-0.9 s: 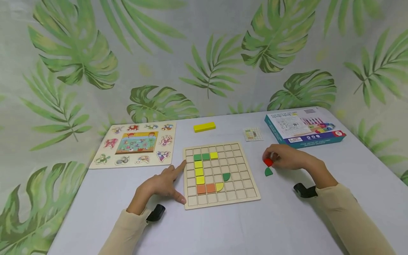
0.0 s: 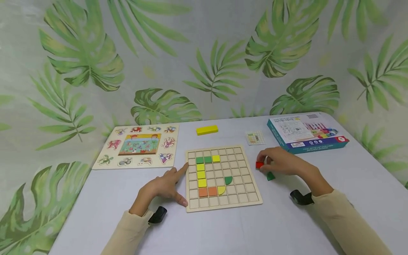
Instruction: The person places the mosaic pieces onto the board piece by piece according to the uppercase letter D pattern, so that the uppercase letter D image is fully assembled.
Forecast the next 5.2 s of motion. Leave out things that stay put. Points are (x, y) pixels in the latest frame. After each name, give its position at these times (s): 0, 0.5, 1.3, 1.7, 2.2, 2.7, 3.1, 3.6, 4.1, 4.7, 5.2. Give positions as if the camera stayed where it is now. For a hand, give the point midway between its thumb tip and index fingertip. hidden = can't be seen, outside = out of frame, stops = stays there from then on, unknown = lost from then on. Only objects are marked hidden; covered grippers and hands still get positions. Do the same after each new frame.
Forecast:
red square mosaic tile: (259, 165) (247, 167) (226, 172) stops
green quarter-circle mosaic tile: (270, 176) (270, 176) (270, 176) (270, 176) (270, 176) (270, 176) (270, 176) (269, 175) (261, 168) (252, 168) (234, 160)
right hand: (260, 166) (249, 168) (229, 173) (230, 174) (236, 175) (249, 176) (262, 175) (269, 176) (261, 171) (253, 170) (233, 160)

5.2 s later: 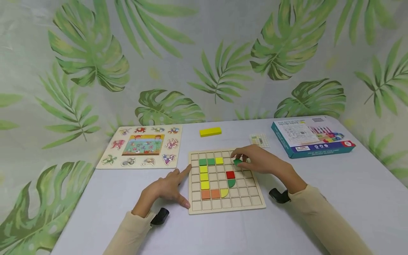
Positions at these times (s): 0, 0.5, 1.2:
green quarter-circle mosaic tile: (237, 162) (230, 166) (228, 168)
right hand: (236, 162) (229, 167) (229, 170)

